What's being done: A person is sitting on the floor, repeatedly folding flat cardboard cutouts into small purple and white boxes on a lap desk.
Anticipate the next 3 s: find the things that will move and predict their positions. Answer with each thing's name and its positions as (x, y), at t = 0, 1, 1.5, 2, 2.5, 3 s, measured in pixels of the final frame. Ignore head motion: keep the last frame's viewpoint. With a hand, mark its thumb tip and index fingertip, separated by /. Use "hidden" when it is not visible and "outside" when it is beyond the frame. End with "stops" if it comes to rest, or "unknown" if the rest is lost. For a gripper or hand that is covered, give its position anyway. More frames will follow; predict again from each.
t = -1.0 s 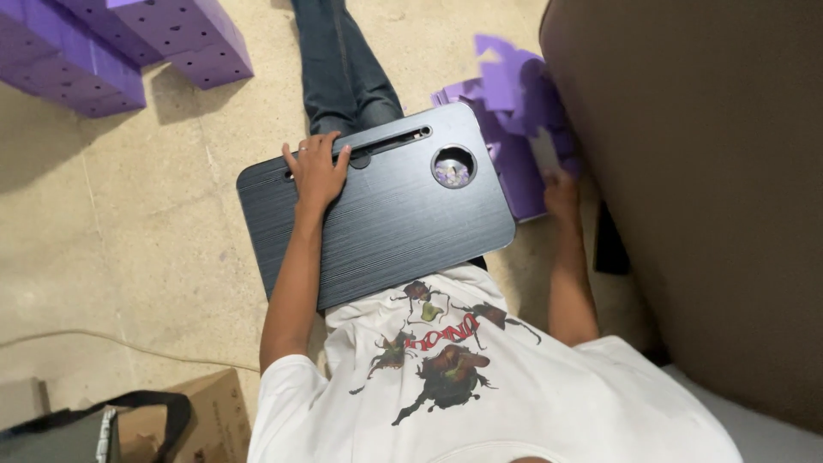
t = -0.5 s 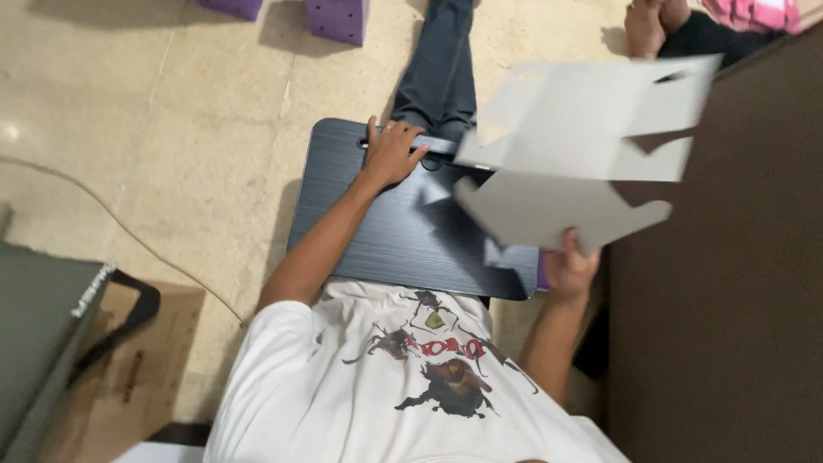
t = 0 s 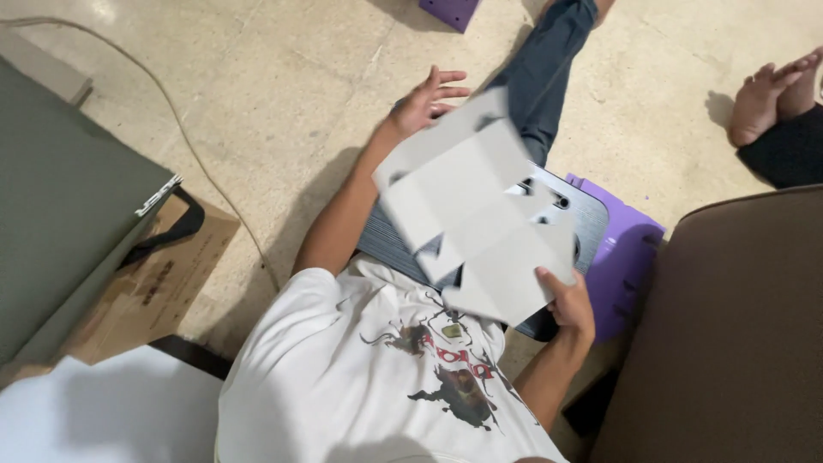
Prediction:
purple and white cardboard box cutout: (473, 212) (469, 231) (470, 218) (466, 212) (457, 207) (455, 203)
left hand: (443, 78)/(467, 79) (419, 223)/(419, 159) (425, 212)/(426, 159) (481, 261)/(492, 216) (482, 259)/(490, 232) (486, 257)/(491, 215)
right hand: (542, 269)/(545, 272) (579, 272)/(567, 244) (542, 280)/(560, 234) (517, 276)/(547, 225) (464, 261)/(489, 222) (462, 262)/(490, 217)

